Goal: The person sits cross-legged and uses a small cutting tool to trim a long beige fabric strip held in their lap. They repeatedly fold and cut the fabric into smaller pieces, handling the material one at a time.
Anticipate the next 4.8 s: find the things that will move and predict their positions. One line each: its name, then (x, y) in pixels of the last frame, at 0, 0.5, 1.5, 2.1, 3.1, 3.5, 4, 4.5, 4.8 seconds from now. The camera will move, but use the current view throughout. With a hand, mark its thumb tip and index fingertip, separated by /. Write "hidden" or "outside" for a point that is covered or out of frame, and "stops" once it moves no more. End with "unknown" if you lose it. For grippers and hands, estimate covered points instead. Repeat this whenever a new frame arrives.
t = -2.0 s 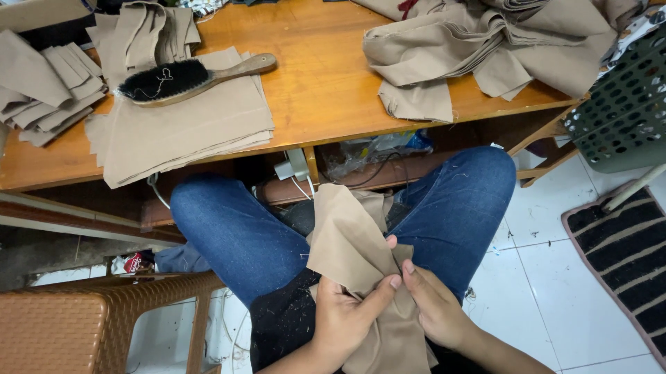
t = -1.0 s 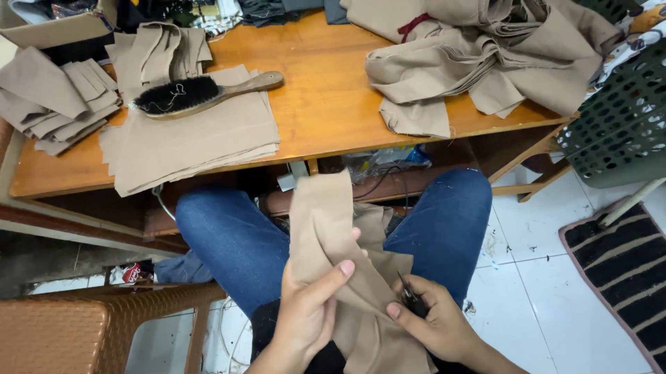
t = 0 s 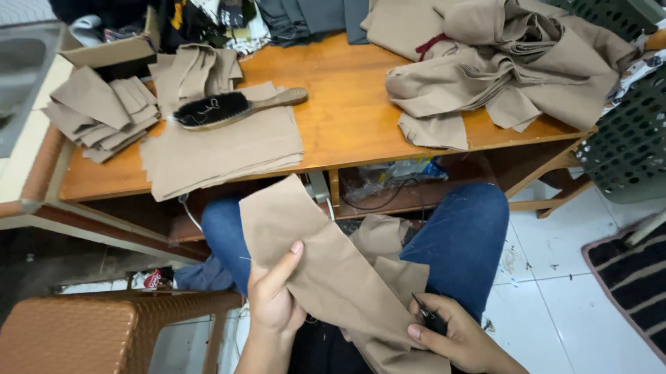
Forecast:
beige fabric strip: (335, 278) (352, 312) (348, 306) (346, 317) (350, 312) stops
small black thread snips: (430, 317) (413, 319) (412, 315) (399, 322) (394, 318) (395, 316) stops
left hand: (296, 245)/(282, 214) (342, 292)/(328, 236) (366, 313)/(297, 239) (368, 311)/(300, 238) (373, 308)/(346, 264) (374, 310)/(350, 260) (382, 312)/(362, 273) (381, 313)/(361, 272) (382, 314)/(360, 267)
right hand: (407, 319)/(419, 326) (388, 321)/(395, 329) (411, 292)/(402, 324) (404, 316)/(414, 352) (400, 319)/(410, 351) (402, 319)/(410, 350) (401, 312)/(398, 349) (400, 310)/(404, 347) (398, 308)/(410, 346)

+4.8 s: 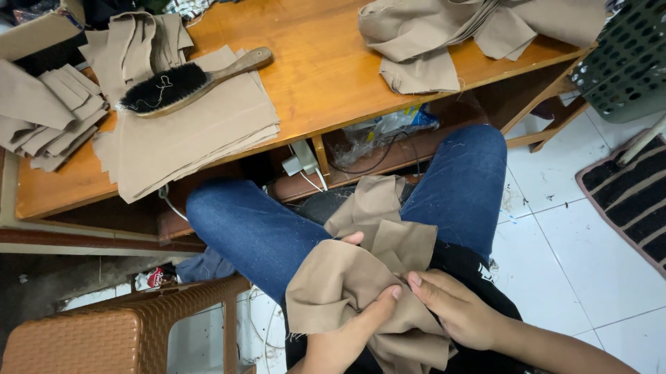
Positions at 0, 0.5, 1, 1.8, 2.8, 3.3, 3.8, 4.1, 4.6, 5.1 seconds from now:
left hand: (394, 286)/(362, 240) (394, 285)/(362, 240) (382, 276)/(360, 239) (386, 274)/(364, 239) (396, 277)/(374, 239) (395, 277)/(375, 239) (390, 272)/(381, 240) stops
right hand: (409, 274)/(427, 311) (409, 272)/(420, 310) (407, 271)/(417, 312) (406, 266)/(397, 304) (408, 262)/(373, 279) (407, 263)/(385, 294) (411, 263)/(387, 262) (410, 262)/(386, 261) (408, 260)/(380, 273) (406, 258)/(387, 291)

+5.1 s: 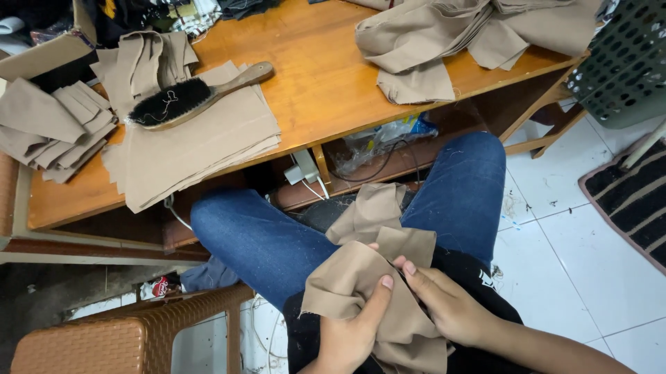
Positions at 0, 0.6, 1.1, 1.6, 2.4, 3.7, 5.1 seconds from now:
left hand: (386, 277)/(378, 248) (378, 277)/(346, 225) (361, 266)/(359, 238) (379, 276)/(365, 248) (386, 276)/(371, 246) (387, 278)/(375, 251) (397, 280)/(390, 257)
right hand: (405, 264)/(387, 297) (395, 292)/(402, 304) (394, 294)/(413, 311) (413, 268)/(396, 299) (407, 269)/(418, 310) (406, 268)/(411, 308) (408, 260)/(415, 303)

